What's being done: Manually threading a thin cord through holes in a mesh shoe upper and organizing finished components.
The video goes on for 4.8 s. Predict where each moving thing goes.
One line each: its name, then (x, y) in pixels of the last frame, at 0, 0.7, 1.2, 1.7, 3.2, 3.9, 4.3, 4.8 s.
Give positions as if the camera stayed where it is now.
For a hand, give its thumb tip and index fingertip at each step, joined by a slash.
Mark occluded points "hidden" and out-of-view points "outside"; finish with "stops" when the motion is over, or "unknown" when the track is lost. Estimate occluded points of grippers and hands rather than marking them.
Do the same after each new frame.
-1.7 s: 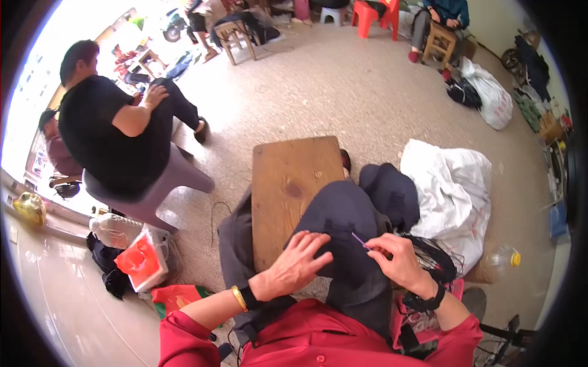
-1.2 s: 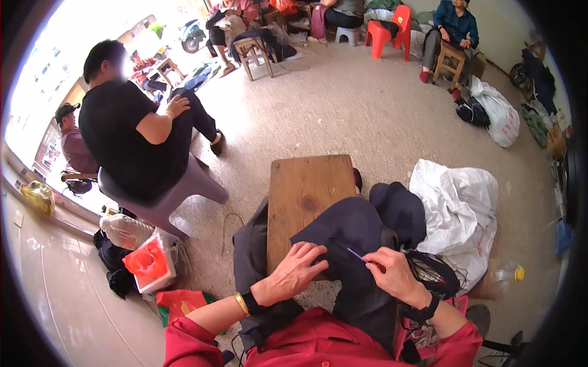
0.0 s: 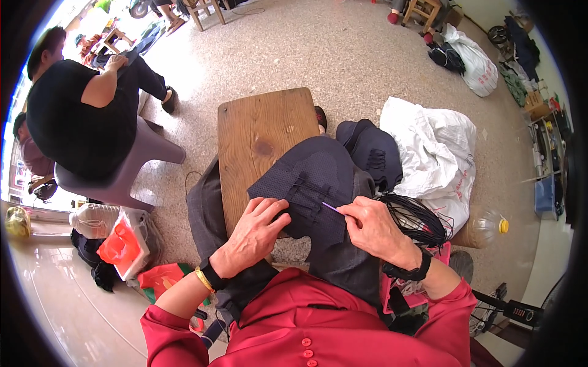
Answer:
purple threading needle: (333, 208) (331, 205) (327, 204) (319, 202) (320, 203) (313, 207) (306, 208) (304, 208)
left hand: (275, 229)/(285, 221) (286, 231)/(290, 222) (301, 207)/(301, 202) (303, 205)/(302, 199) (299, 208)/(301, 201) (291, 218)/(297, 207) (280, 223)/(289, 211) (294, 213)/(292, 206)
right hand: (349, 215)/(341, 210) (344, 209)/(343, 207) (342, 208)/(342, 206) (335, 204)/(336, 201) (314, 214)/(317, 185) (307, 218)/(312, 190) (307, 219)/(312, 191) (313, 219)/(315, 186)

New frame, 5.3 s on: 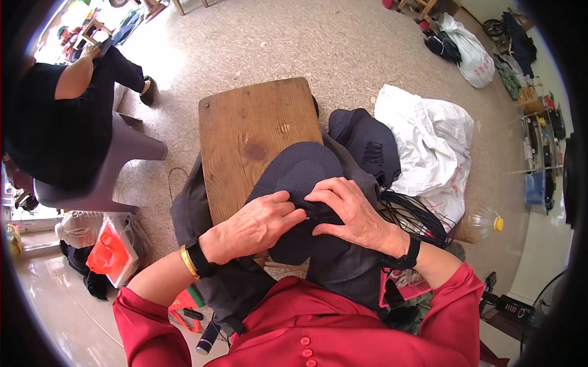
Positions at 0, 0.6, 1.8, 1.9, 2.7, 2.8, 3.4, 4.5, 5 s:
navy mesh shoe upper: (300, 193) (297, 194) (292, 202) (292, 202) (292, 204) (291, 205) (296, 197) stops
purple threading needle: (306, 218) (282, 221) hidden hidden (233, 213) (237, 211) (263, 211) (269, 222) (265, 222)
thin black cord: (309, 207) (297, 210) (281, 219) (281, 219) (285, 222) (283, 223) (284, 208) stops
left hand: (286, 230)/(295, 220) (271, 230)/(269, 223) (205, 231)/(198, 233) (208, 233)/(200, 235) (236, 216)/(229, 220) (241, 213)/(235, 217) (247, 197)/(243, 196) (248, 213)/(244, 216) (244, 222)/(239, 223)
right hand: (317, 232)/(310, 198) (316, 234)/(309, 198) (311, 230)/(311, 198) (311, 230)/(311, 198) (317, 225)/(316, 208) (316, 232)/(314, 220) (301, 228)/(293, 216) (295, 225)/(298, 218) (294, 226)/(297, 219)

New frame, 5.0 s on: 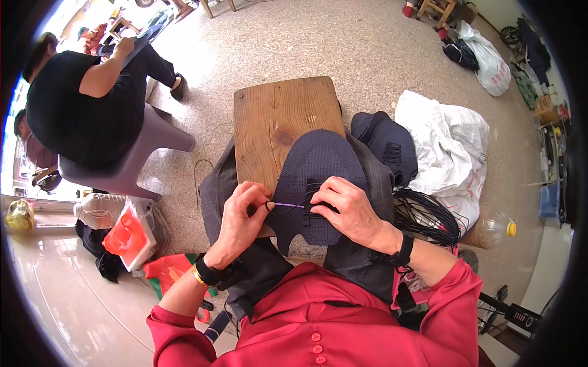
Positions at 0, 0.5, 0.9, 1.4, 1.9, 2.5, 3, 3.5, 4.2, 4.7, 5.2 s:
navy mesh shoe upper: (320, 183) (317, 185) (317, 183) (318, 183) (318, 184) (322, 184) (325, 180) (324, 180) (327, 182) (331, 184) (333, 185)
purple threading needle: (288, 206) (288, 209) (296, 209) (303, 207) (311, 209) (311, 209) (317, 208) (317, 209) (322, 211) (327, 213) (337, 216)
thin black cord: (310, 195) (308, 196) (308, 195) (309, 192) (311, 193) (313, 197) (318, 196) (314, 196) (315, 199) (320, 200) (327, 201)
left hand: (269, 204)/(264, 204) (274, 210)/(267, 208) (290, 213)/(281, 211) (297, 207)/(294, 205) (300, 210)/(298, 201) (306, 221)/(306, 199) (311, 222)/(309, 200) (306, 217)/(304, 196) (310, 220)/(307, 198) (315, 221)/(312, 200) (316, 223)/(311, 202)
right hand: (315, 210)/(319, 202) (316, 210)/(320, 203) (316, 210)/(320, 203) (315, 210)/(321, 204) (323, 209)/(324, 205) (334, 212)/(327, 207) (339, 211)/(334, 206) (338, 215)/(329, 209) (345, 218)/(336, 211) (351, 222)/(342, 213) (352, 221)/(354, 215)

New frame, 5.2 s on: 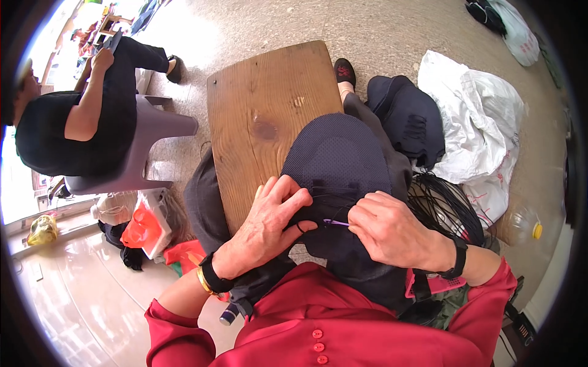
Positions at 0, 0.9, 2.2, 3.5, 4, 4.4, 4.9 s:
navy mesh shoe upper: (334, 183) (328, 192) (330, 204) (333, 202) (335, 203) stops
purple threading needle: (337, 223) (330, 210) (376, 222) (362, 225) (339, 246) (339, 246) (348, 239)
thin black cord: (326, 204) (328, 196) (340, 201) (337, 201) (335, 202) (335, 205) (331, 212)
left hand: (313, 229)/(306, 206) (313, 213)/(310, 204) (316, 223)/(309, 202) (312, 207)/(309, 203) (306, 203)/(308, 200) (305, 203)/(310, 193) (310, 225)/(305, 205)
right hand: (356, 228)/(358, 224) (336, 219)/(333, 207) (381, 222)/(382, 220) (366, 227)/(367, 224) (342, 248)/(343, 245) (343, 249)/(342, 247) (353, 235)/(355, 231)

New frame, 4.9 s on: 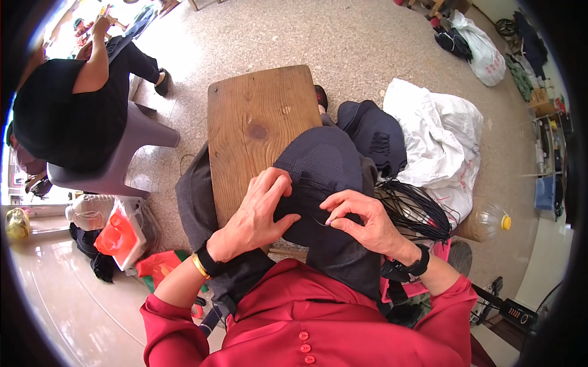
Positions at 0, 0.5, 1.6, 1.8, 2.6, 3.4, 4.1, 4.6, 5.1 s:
navy mesh shoe upper: (318, 185) (306, 191) (306, 191) (306, 191) (306, 191) (307, 188) (299, 183) (303, 183) (325, 197)
purple threading needle: (328, 223) (328, 225) (313, 233) (309, 238) (306, 231) (307, 234) (306, 192) (307, 203) (317, 218)
thin black cord: (312, 200) (310, 201) (309, 199) (307, 196) (305, 192) (308, 193) (310, 178) (307, 182) hidden
left hand: (293, 216)/(290, 194) (292, 248)/(278, 246) (294, 236)/(291, 241) (292, 234)/(289, 237) (295, 238)/(284, 239) (297, 237)/(284, 239) (276, 202)/(274, 199) (295, 204)/(285, 197) (297, 207)/(285, 202)
right hand: (333, 219)/(333, 217) (338, 203)/(336, 204) (325, 224)/(325, 223) (324, 229)/(325, 228) (319, 227)/(314, 225) (324, 230)/(319, 226) (325, 205)/(323, 201) (330, 212)/(324, 207) (346, 222)/(333, 219)

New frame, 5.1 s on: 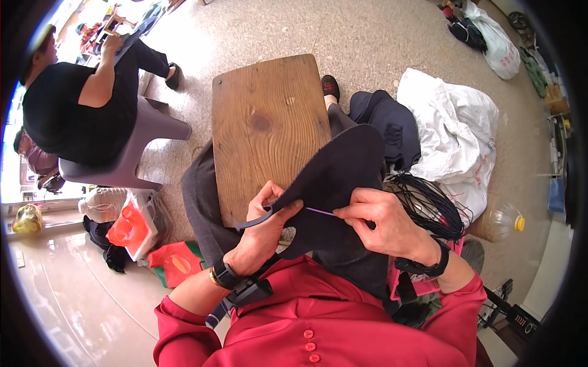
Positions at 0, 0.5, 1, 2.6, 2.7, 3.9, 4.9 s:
navy mesh shoe upper: (326, 190) (329, 192) (332, 195) (323, 177) (321, 174) (312, 163) (306, 163)
purple threading needle: (321, 212) (324, 215) (325, 216) (312, 207) (311, 207) (304, 183) (299, 184)
thin black cord: hidden hidden hidden (323, 182) (322, 180) (313, 164) (294, 168)
left hand: (301, 200)/(289, 195) (298, 203)/(284, 199) (295, 202)/(284, 200) (293, 191)/(295, 181) (290, 191)/(290, 183) (307, 198)/(296, 174) (307, 200)/(292, 180)
right hand: (351, 217)/(338, 214) (354, 221)/(342, 218) (353, 224)/(342, 220) (328, 220)/(327, 216) (328, 220)/(327, 215) (320, 199)/(325, 183) (299, 183)/(304, 179)

